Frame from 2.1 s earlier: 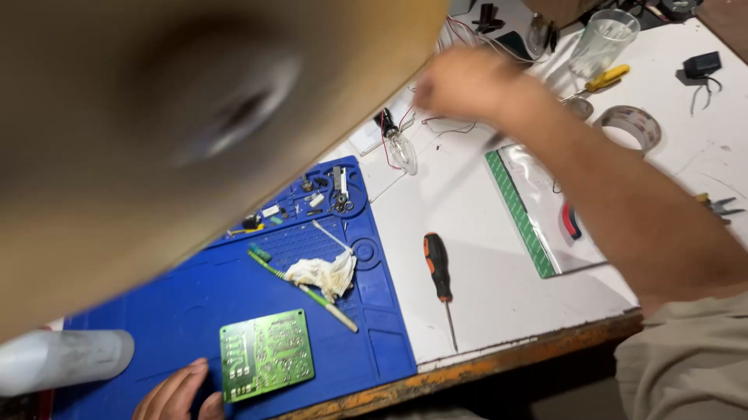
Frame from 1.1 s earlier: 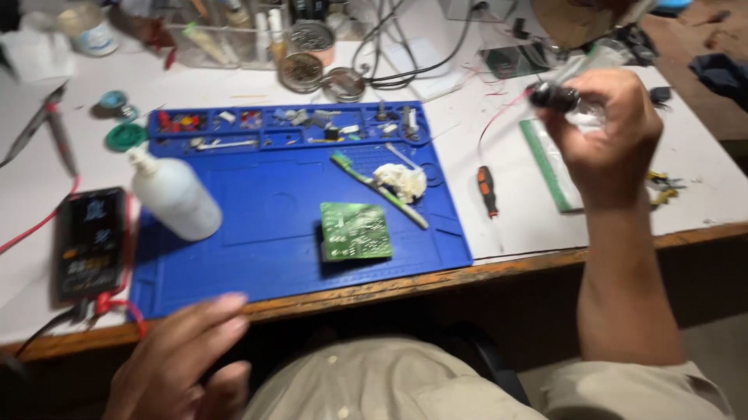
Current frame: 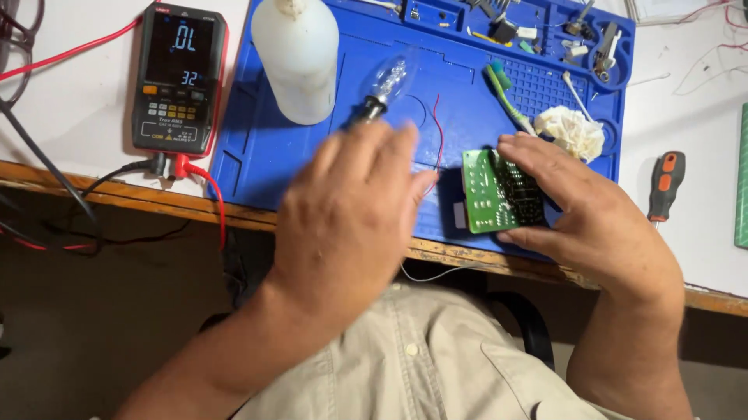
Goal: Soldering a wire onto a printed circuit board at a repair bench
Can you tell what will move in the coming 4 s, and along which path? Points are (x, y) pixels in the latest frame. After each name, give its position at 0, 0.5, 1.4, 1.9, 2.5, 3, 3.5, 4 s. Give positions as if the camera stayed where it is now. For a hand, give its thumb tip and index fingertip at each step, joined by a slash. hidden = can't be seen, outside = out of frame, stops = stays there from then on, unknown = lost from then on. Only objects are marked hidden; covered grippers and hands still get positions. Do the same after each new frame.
thin red wire: (439, 134) (443, 84) (486, 215) (481, 249) (342, 211) (334, 209) (339, 209) (337, 203)
left hand: (433, 176)/(411, 133) (413, 131)/(422, 129) (447, 211)/(454, 222) (439, 253)/(447, 256) (498, 248)/(495, 249) (467, 273)/(466, 279) (463, 273)/(452, 288) (484, 271)/(452, 289)
right hand: (506, 241)/(502, 145) (529, 197)/(541, 132) (512, 190)/(517, 180) (523, 237)/(510, 226) (487, 255)/(508, 252) (496, 277)/(505, 277) (485, 296)/(498, 280) (491, 284)/(490, 318)

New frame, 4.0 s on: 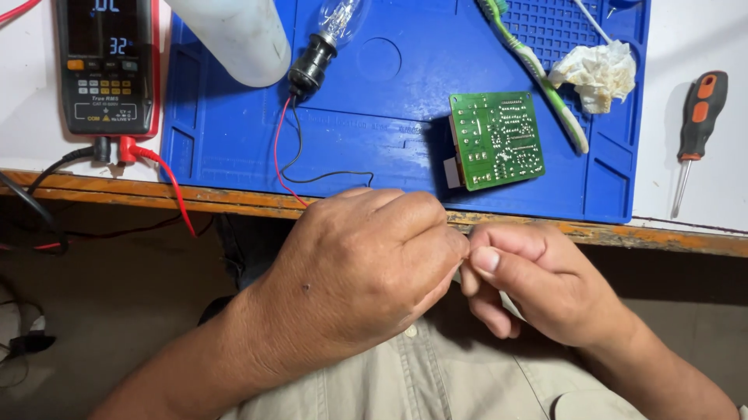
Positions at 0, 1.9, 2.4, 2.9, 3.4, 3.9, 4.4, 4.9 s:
thin red wire: (282, 181) (364, 107) stops
white plastic squeeze bottle: (237, 33) (237, 33) outside outside stops
blue spool of solder: hidden outside outside (100, 61) (218, 122) (298, 164) (295, 156) (297, 157)
left hand: (462, 244)/(425, 268) outside outside (301, 131)/(306, 84) (343, 163)/(344, 135) (317, 164)/(297, 132) (319, 159)/(293, 120) (318, 159)/(296, 122)
right hand: (477, 257)/(479, 293) outside outside outside unknown

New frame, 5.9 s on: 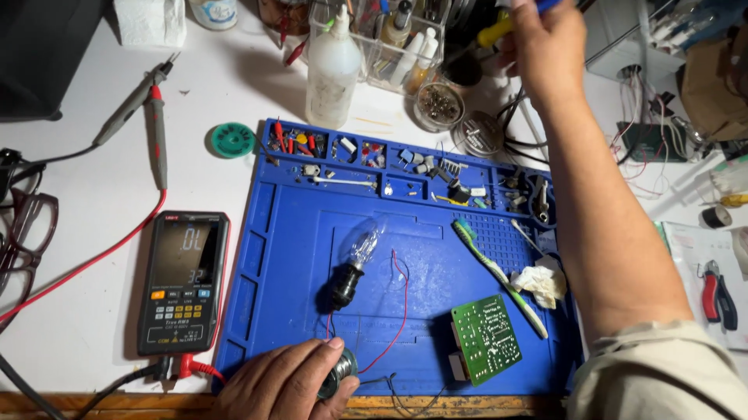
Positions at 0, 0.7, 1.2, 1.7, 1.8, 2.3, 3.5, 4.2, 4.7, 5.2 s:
green circuit board: (486, 338) (486, 338) (486, 338) (491, 326) (491, 325) (512, 329) (507, 331) (497, 333) stops
blue spool of solder: (338, 372) (344, 352) outside (440, 397) (444, 386) (499, 389) (458, 385) (457, 387) hidden hidden
yellow and blue soldering iron: (498, 29) (568, 211) (619, 342) (584, 342) (585, 338) (591, 333) (552, 353) (577, 359) (581, 365) (573, 368)
left hand: (355, 373)/(336, 343) (363, 363)/(345, 327) (448, 415)/(439, 376) (465, 381)/(461, 345) (470, 383)/(458, 326) (498, 355)/(504, 315) (484, 366)/(487, 340) (451, 353)/(466, 356) (446, 357)/(458, 377) (450, 360)/(456, 369)
right hand: outside/(515, 23) (608, 109)/(601, 118) (671, 376)/(648, 339) (618, 361)/(600, 332) (619, 358)/(601, 326) (620, 357)/(610, 322) (530, 382)/(572, 361) (601, 378)/(598, 351) (605, 376)/(594, 356) (598, 395)/(592, 370)

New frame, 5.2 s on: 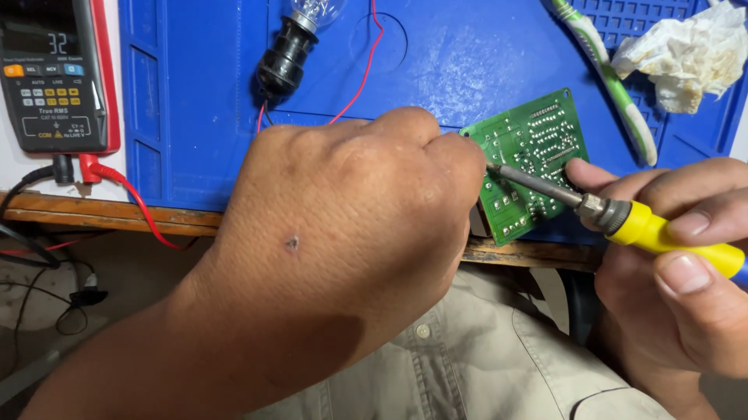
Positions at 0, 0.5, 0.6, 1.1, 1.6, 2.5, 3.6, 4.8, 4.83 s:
yellow and blue soldering iron: (649, 230) (635, 231) (631, 231) (639, 237) (635, 238) (641, 233) (637, 235) stops
left hand: (412, 197)/(418, 211) (412, 196)/(422, 204) (413, 196)/(423, 203) (420, 193)/(424, 201) (427, 194)/(429, 200) (431, 182)/(436, 198) (430, 190)/(438, 192) (401, 191)/(404, 202) (401, 187)/(398, 197)
right hand: (683, 276)/(690, 235) (660, 282)/(670, 254) (662, 285)/(673, 256) (667, 286)/(675, 247) (656, 287)/(672, 257) (668, 279)/(679, 249) (661, 281)/(676, 249) (660, 290)/(674, 253) (657, 291)/(673, 255)

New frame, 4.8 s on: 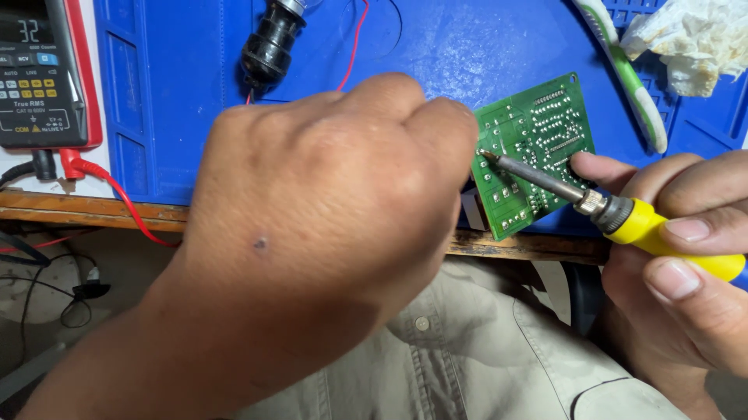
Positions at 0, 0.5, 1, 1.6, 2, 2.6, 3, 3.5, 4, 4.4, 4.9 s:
green circuit board: (533, 155) (527, 156) (526, 153) (523, 158) (524, 154) (525, 154) (523, 150) (520, 150) stops
thin red wire: (353, 64) (353, 64) (273, 48) (380, 69) (390, 136) (433, 107) (448, 160) (460, 156) stops
blue spool of solder: hidden (470, 69) (430, 36) stops
yellow and blue soldering iron: (646, 225) (646, 222) (639, 211) (634, 220) (648, 216) (650, 216) (647, 212) (636, 216) (629, 219) stops
left hand: (402, 175)/(398, 185) (419, 74)/(461, 22) outside (321, 79)/(326, 111) (382, 181)/(331, 163) (395, 134)/(393, 141) (419, 167)/(417, 175) (429, 159)/(430, 174) (426, 165)/(425, 178) (425, 165)/(424, 180) (431, 166)/(425, 179)
right hand: (671, 280)/(689, 243) (671, 273)/(685, 233) (662, 260)/(677, 224) (655, 263)/(672, 226) (675, 268)/(685, 226) (671, 263)/(689, 226) (674, 263)/(695, 221) (665, 266)/(683, 228) (656, 271)/(670, 233) stops

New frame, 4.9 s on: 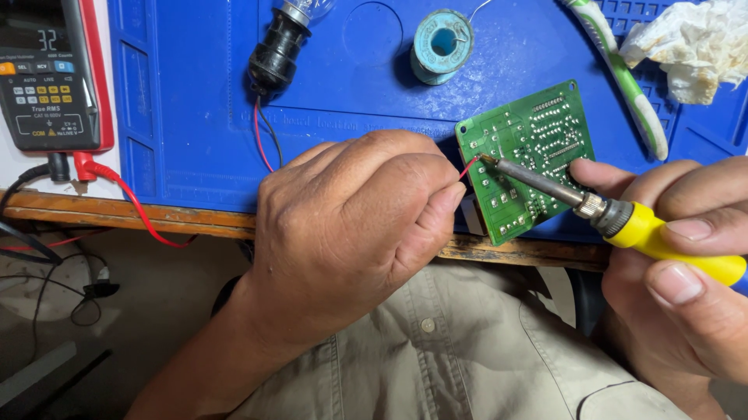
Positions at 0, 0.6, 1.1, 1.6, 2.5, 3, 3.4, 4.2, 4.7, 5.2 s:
left hand: (444, 175)/(438, 188) (444, 174)/(437, 188) (447, 177)/(438, 187) (446, 176)/(436, 191) (442, 172)/(439, 190) (442, 174)/(437, 194) (444, 170)/(438, 188) (443, 154)/(453, 176) (444, 157)/(456, 182) (443, 158)/(455, 183)
right hand: (672, 283)/(689, 245) (669, 283)/(689, 251) (675, 284)/(692, 245) (672, 282)/(691, 248) (671, 285)/(688, 248) (669, 286)/(689, 251) (655, 287)/(679, 256) (662, 284)/(685, 257) (661, 289)/(685, 257) (668, 290)/(692, 259)

